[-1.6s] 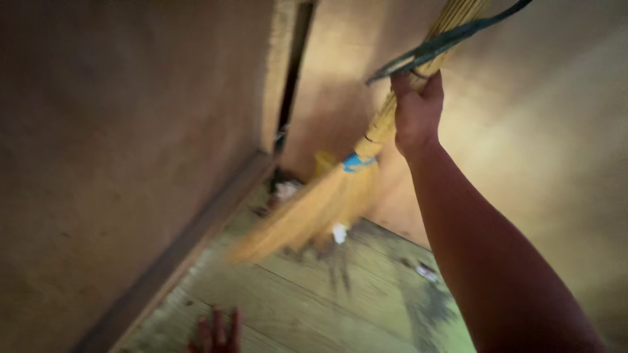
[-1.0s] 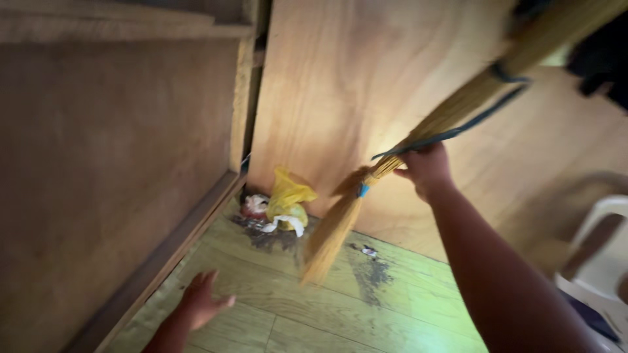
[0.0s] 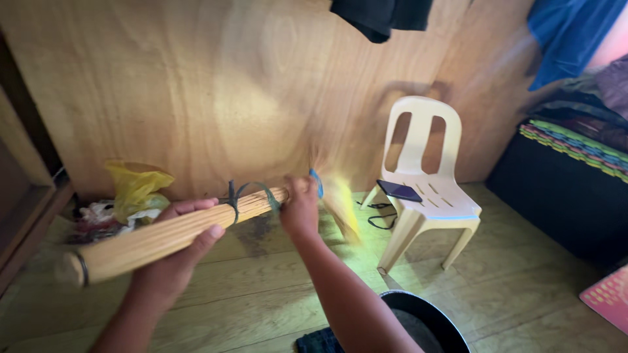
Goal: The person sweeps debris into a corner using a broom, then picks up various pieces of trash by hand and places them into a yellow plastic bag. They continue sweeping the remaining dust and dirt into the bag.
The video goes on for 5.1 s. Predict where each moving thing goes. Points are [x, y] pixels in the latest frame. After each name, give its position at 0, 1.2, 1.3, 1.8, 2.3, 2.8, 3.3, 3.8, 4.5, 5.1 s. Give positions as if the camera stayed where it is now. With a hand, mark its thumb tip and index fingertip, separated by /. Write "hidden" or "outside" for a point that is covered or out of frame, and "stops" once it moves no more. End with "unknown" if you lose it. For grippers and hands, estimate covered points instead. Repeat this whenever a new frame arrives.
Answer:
straw broom with blue binding: [285, 196] [330, 196] [329, 201] [288, 234] [314, 198] [212, 252] [257, 217] [191, 279] [204, 274] [207, 216]
left hand: [215, 229]/[209, 211] [187, 272]/[163, 242] [176, 277]/[153, 249] [164, 272]/[150, 250] [151, 258]/[138, 237] [50, 287]/[30, 266] [84, 275]/[72, 257] [32, 276]/[16, 264] [11, 291]/outside [16, 292]/[0, 279]
right hand: [285, 199]/[290, 175] [321, 221]/[334, 209] [324, 223]/[337, 216] [290, 247]/[291, 250] [319, 221]/[324, 219] [226, 267]/[232, 267] [275, 246]/[278, 236] [199, 303]/[204, 306] [199, 293]/[204, 298] [225, 252]/[232, 240]

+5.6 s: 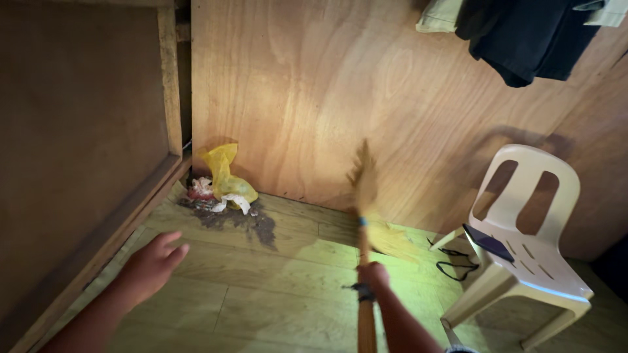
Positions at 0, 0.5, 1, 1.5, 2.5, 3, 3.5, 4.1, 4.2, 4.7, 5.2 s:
straw broom with blue binding: [364, 250] [303, 220] [389, 232] [403, 230] [317, 207] [253, 273] [289, 210] [341, 270] [338, 292] [278, 158] [278, 158]
left hand: [185, 247]/[176, 233] [204, 233]/[197, 220] [177, 233]/[172, 223] [253, 222]/[249, 213] [208, 211]/[207, 204] [140, 213]/[136, 205] [150, 222]/[147, 213] [186, 225]/[184, 218] [190, 228]/[188, 221] [198, 231]/[190, 223] [236, 183]/[223, 174]
right hand: [354, 267]/[362, 271] [322, 265]/[326, 246] [385, 258]/[396, 251] [395, 260]/[403, 258] [330, 260]/[331, 244] [283, 306]/[280, 289] [320, 255]/[313, 244] [323, 299]/[321, 305] [323, 307]/[317, 316] [281, 271]/[287, 260] [287, 221]/[283, 215]

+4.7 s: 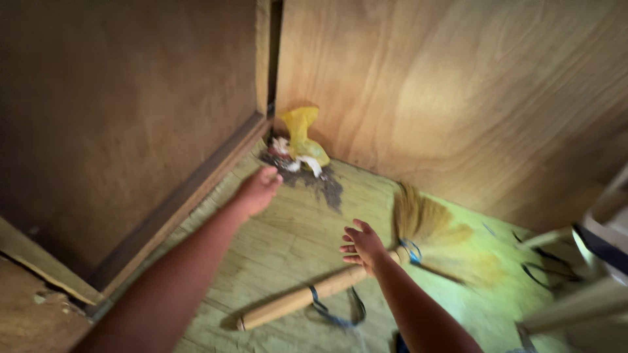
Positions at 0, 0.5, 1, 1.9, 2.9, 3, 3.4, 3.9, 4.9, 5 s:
yellow plastic bag: [304, 135] [304, 135] [304, 135] [304, 135] [299, 132] [298, 134] [302, 143] [302, 147] [274, 164] [267, 173]
left hand: [283, 178]/[277, 170] [319, 141]/[308, 132] [312, 146]/[303, 139] [290, 201]/[286, 199] [263, 130]/[265, 131] [263, 135]/[264, 137] [289, 141]/[290, 145] [296, 146]/[296, 149] [263, 142]/[268, 146] [258, 150]/[263, 153]
right hand: [349, 229]/[355, 222] [362, 184]/[358, 178] [361, 172]/[361, 167] [356, 143]/[363, 137] [302, 118]/[306, 106] [307, 125]/[308, 120] [313, 158]/[310, 156] [319, 149]/[319, 151] [329, 154]/[329, 152] [327, 165]/[327, 163]

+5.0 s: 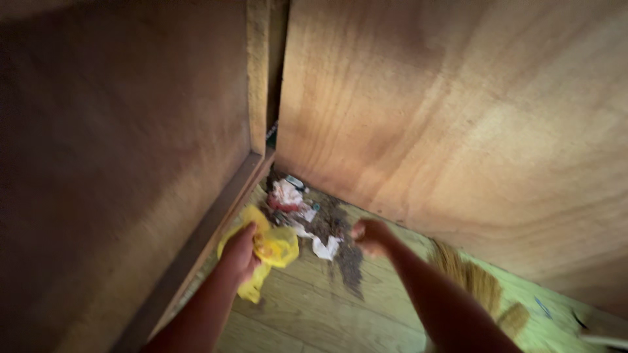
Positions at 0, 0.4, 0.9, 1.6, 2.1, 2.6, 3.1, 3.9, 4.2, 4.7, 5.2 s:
yellow plastic bag: [267, 248] [257, 258] [257, 261] [257, 260] [258, 242] [263, 241] [258, 256] [276, 228] [276, 226] [257, 241] [269, 243]
wad of crumpled tissues and wrappers: [286, 196] [286, 196] [279, 188] [317, 202] [292, 197] [337, 200] [282, 236] [283, 212] hidden hidden hidden
left hand: [254, 223]/[261, 224] [242, 238]/[251, 239] [245, 245]/[254, 245] [247, 237]/[253, 237] [258, 192]/[264, 202] [256, 215]/[257, 219] [271, 209]/[272, 211] [273, 214]/[265, 201] [278, 214]/[272, 202] [270, 262]/[254, 236] [273, 272]/[269, 247]
right hand: [355, 242]/[354, 234] [318, 259]/[308, 247] [277, 204]/[284, 179] [323, 210]/[321, 201] [306, 201]/[298, 186] [341, 205]/[341, 190] [279, 239]/[269, 225] [282, 223]/[281, 212] [283, 231]/[273, 225] [318, 203]/[315, 200] [313, 199]/[308, 192]

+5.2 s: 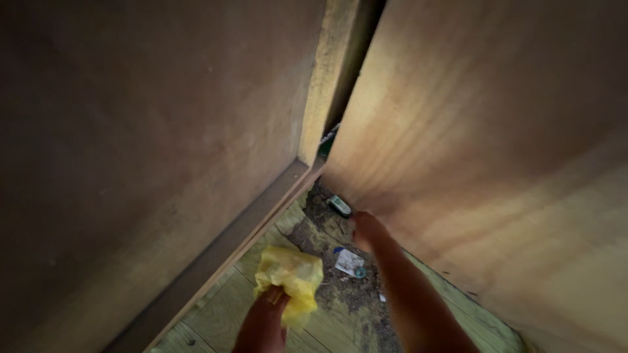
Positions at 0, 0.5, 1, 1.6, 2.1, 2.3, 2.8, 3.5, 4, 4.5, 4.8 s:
yellow plastic bag: [290, 277] [287, 282] [283, 289] [282, 275] stops
small green bottle with white cap: [341, 206] [341, 219] [368, 241] [380, 276] [395, 284] [477, 334] outside hidden hidden hidden hidden
left hand: [286, 328]/[288, 291] [278, 332]/[284, 291] [269, 312]/[266, 285] [346, 281]/[353, 246] [380, 276]/[369, 264] [423, 302]/[420, 285] outside outside outside outside [367, 280]/[358, 257]
right hand: [357, 234]/[353, 222] [346, 232]/[346, 228] [378, 232]/[379, 226] [407, 257]/[403, 236] [417, 282]/[426, 266] [466, 302]/[460, 277] outside unknown

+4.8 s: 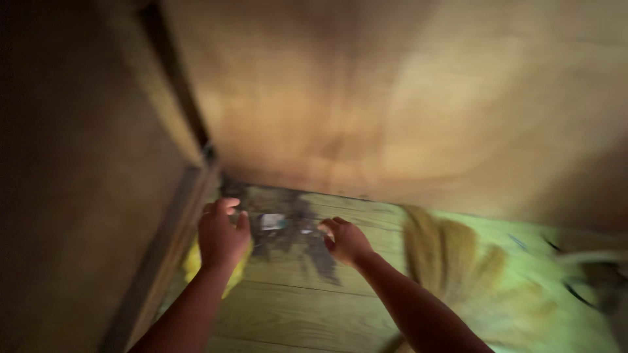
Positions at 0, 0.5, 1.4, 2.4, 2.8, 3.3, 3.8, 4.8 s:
yellow plastic bag: [201, 267] [212, 269] [189, 272] [171, 279] stops
small teal ring: [274, 224] [274, 224] [274, 224] [274, 224] [268, 224] [261, 225] [254, 227] [264, 209]
left hand: [246, 215]/[235, 204] [200, 264]/[183, 259] [166, 244]/[169, 248] [212, 238]/[209, 235] [213, 241]/[211, 238] [242, 222]/[239, 220] [243, 219]/[239, 220] [250, 210]/[247, 213]
right hand: [328, 239]/[321, 227] [279, 230]/[287, 215] [257, 240]/[249, 234] [262, 235]/[259, 228] [258, 233]/[257, 237] [248, 221]/[246, 212] [254, 228]/[249, 203] [266, 211]/[266, 214]

